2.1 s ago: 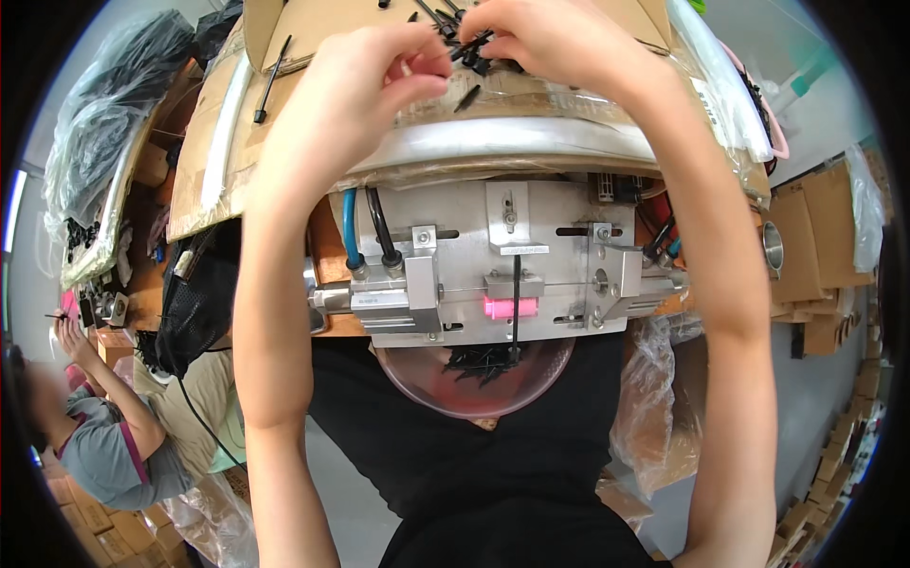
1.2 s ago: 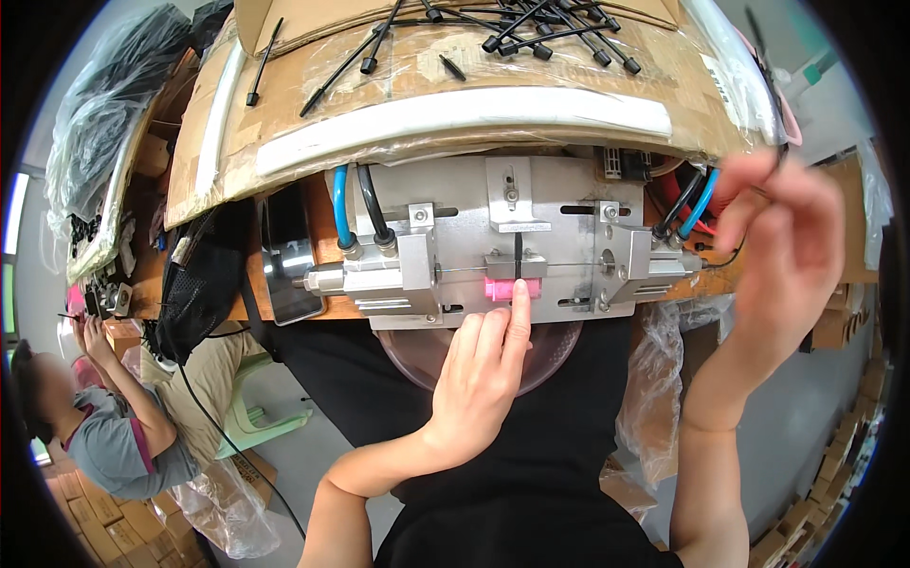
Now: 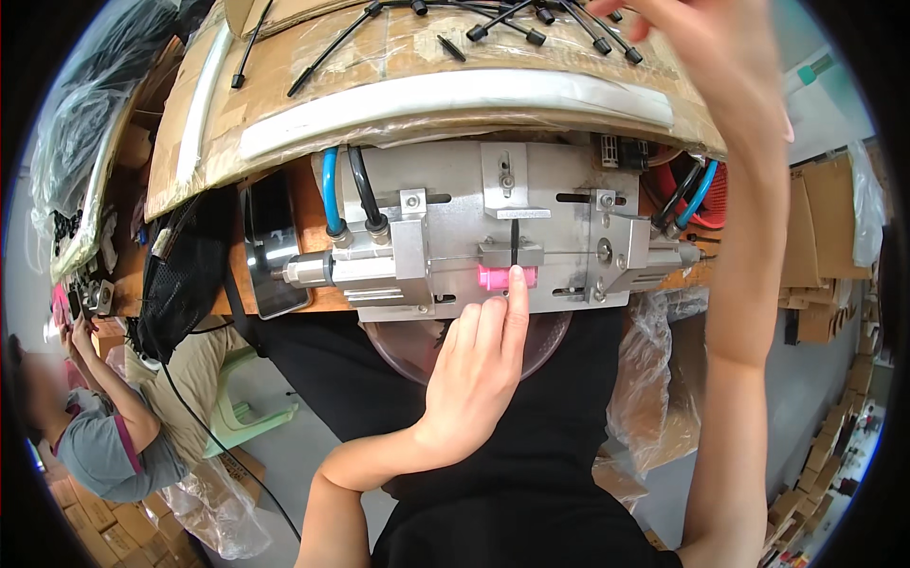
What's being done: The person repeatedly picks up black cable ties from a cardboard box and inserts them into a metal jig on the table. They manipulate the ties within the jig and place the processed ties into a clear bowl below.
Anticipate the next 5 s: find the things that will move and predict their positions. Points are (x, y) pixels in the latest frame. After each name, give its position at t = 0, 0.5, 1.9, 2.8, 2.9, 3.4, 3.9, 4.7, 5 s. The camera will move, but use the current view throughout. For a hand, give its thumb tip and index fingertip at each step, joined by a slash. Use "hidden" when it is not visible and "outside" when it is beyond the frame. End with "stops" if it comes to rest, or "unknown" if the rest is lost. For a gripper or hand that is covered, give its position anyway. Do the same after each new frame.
black cable tie: (604, 10) (512, 272) hidden hidden hidden hidden hidden hidden hidden
black cable tie: (330, 50) (330, 50) (349, 28) (502, 257) (503, 255) (512, 271) hidden hidden hidden
black cable tie: hidden hidden hidden hidden (717, 7) (574, 278) hidden hidden hidden
black cable tie: hidden hidden (371, 22) (371, 22) (371, 22) (371, 22) (316, 18) (340, 107) (509, 254)
black cable tie: hidden hidden hidden hidden hidden hidden hidden (528, 8) (566, 102)
left hand: (493, 341)/(515, 271) (492, 24)/(490, 19) (347, 46)/(349, 16) (495, 342)/(504, 285) (494, 336)/(504, 278) (410, 183)/(437, 107) (311, 59)/(315, 33) (356, 178)/(340, 76) (489, 345)/(511, 280)
right hand: outside (506, 331)/(522, 286) (717, 196)/(725, 182) outside (717, 10)/outside (553, 328)/(572, 277) (780, 158)/(784, 148) (526, 11)/outside outside

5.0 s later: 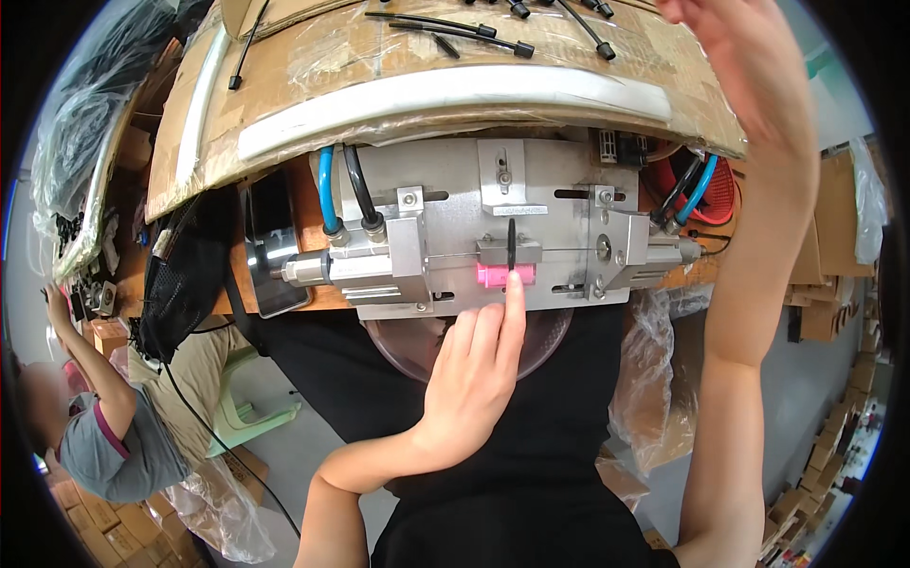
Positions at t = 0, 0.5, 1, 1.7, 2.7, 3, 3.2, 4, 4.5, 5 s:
black cable tie: (570, 97) (608, 308) (509, 271) hidden hidden hidden hidden hidden hidden hidden
black cable tie: (472, 37) (472, 37) (503, 63) (510, 250) hidden hidden hidden hidden hidden hidden
black cable tie: (586, 28) (586, 28) (586, 28) (734, 31) hidden hidden hidden hidden hidden hidden
black cable tie: (438, 21) (438, 21) (438, 21) (438, 21) (482, 225) (512, 250) (505, 248) hidden hidden hidden
black cable tie: hidden hidden hidden hidden hidden (666, 7) (736, 73) (502, 276) hidden hidden
black cable tie: hidden hidden hidden hidden hidden (383, 9) (383, 9) (437, 188) (518, 247) (508, 274)
left hand: (492, 343)/(514, 278) (499, 315)/(523, 231) (543, 78)/(510, 52) (489, 339)/(512, 272) (480, 327)/(489, 270) (491, 343)/(511, 276) (483, 336)/(512, 272) (439, 324)/(436, 234) (491, 337)/(511, 269) (236, 93)/(243, 69)
right hand: outside (576, 324)/(600, 274) (502, 334)/(505, 277) (731, 81)/(727, 57) outside (668, 2)/outside (726, 142)/(726, 137) (615, 101)/(606, 65) (663, 4)/outside outside

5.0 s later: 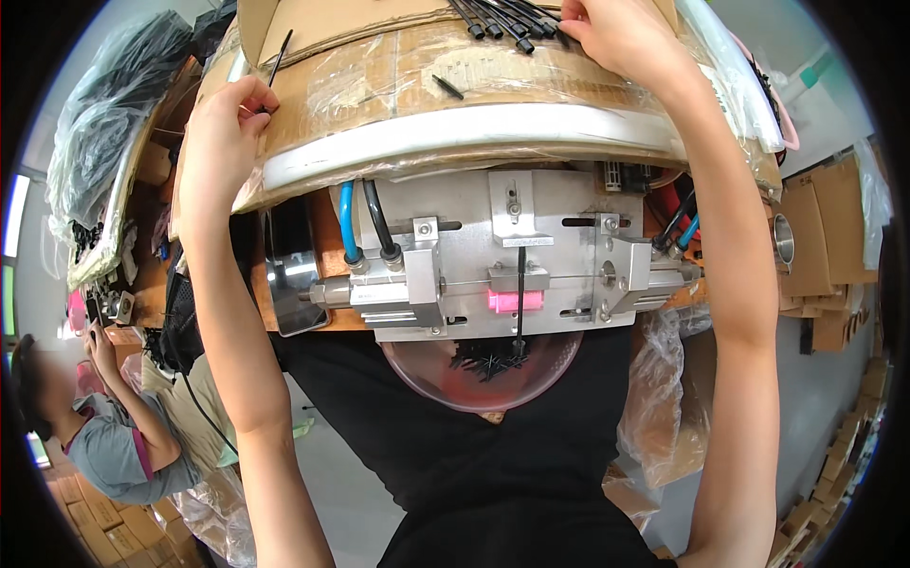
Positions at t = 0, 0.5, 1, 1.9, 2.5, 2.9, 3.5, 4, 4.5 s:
black cable tie: (279, 61) (489, 276) (517, 277) hidden hidden hidden hidden hidden hidden
black cable tie: (547, 20) (693, 123) (645, 290) hidden hidden hidden hidden hidden hidden
black cable tie: hidden hidden hidden (490, 8) (388, 7) (502, 250) hidden hidden hidden
black cable tie: hidden hidden hidden hidden (489, 18) (529, 101) (586, 301) (521, 290) (514, 303)
black cable tie: hidden hidden hidden hidden (510, 60) (510, 60) (510, 60) (556, 92) (482, 243)
black cable tie: hidden hidden hidden hidden (552, 47) (552, 47) (552, 47) (552, 47) (607, 60)
left hand: (261, 117)/(267, 93) (479, 363)/(496, 300) (499, 363)/(522, 298) (524, 68)/(519, 33) (351, 6)/(354, 8) (496, 359)/(505, 285) (532, 290)/(545, 210) (588, 112)/(562, 97) (484, 344)/(491, 283)
right hand: (566, 26)/(575, 25) (692, 191)/(688, 156) (596, 347)/(608, 326) (583, 29)/(568, 18) (511, 28)/(526, 23) outside (568, 354)/(586, 309) (524, 355)/(522, 312) (643, 83)/(644, 67)

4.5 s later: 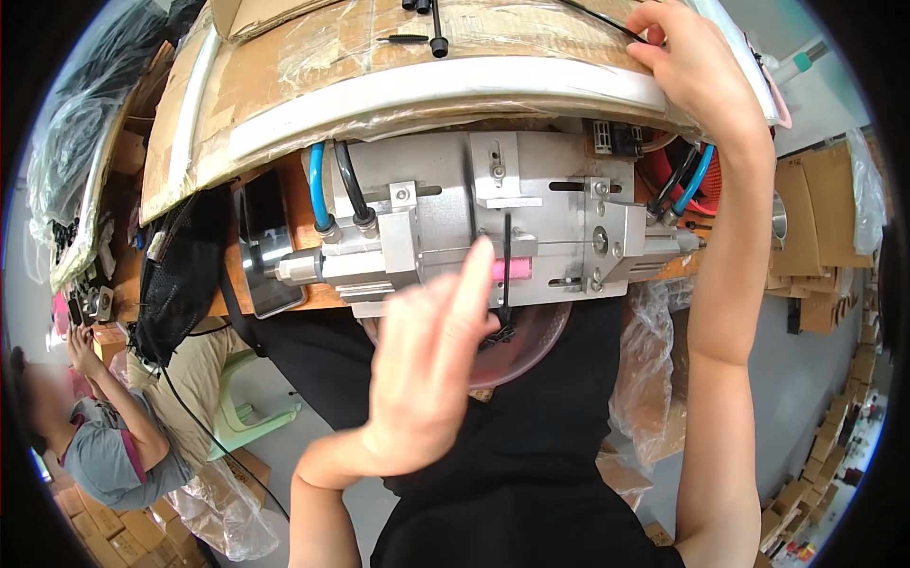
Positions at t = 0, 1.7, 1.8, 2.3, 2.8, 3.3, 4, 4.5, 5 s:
black cable tie: (604, 20) (516, 259) (516, 276) hidden hidden hidden hidden hidden hidden
black cable tie: (437, 24) (447, 203) (490, 241) (512, 242) hidden hidden hidden hidden hidden
black cable tie: (408, 4) (408, 4) (408, 4) (408, 4) outside (507, 250) (512, 291) hidden hidden
black cable tie: (422, 6) (422, 6) (422, 6) (422, 6) outside outside (528, 267) (512, 279) hidden
left hand: (473, 316)/(482, 246) (453, 328)/(458, 228) (487, 345)/(496, 262) (494, 332)/(514, 259) (415, 2)/outside (502, 340)/(511, 276) (480, 352)/(477, 272) (403, 268)/(410, 153) outside
right hand: (641, 47)/(643, 31) (499, 333)/(520, 266) (523, 337)/(557, 267) (593, 309)/(624, 252) (425, 9)/outside outside (519, 327)/(530, 279) (577, 278)/(596, 210) outside

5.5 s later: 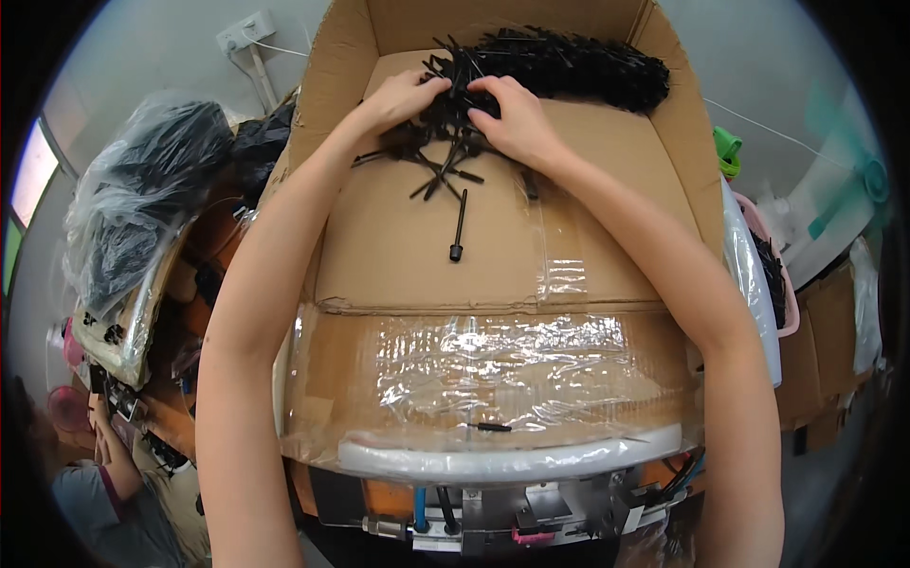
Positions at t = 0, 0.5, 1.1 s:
bunch of black cable ties: (452, 111) (561, 233) (571, 310)
left hand: (454, 82)/(436, 87) (546, 220)/(527, 187) (507, 421)/(511, 391)
right hand: (469, 115)/(469, 89) (585, 276)/(583, 237) (667, 387)/(672, 376)

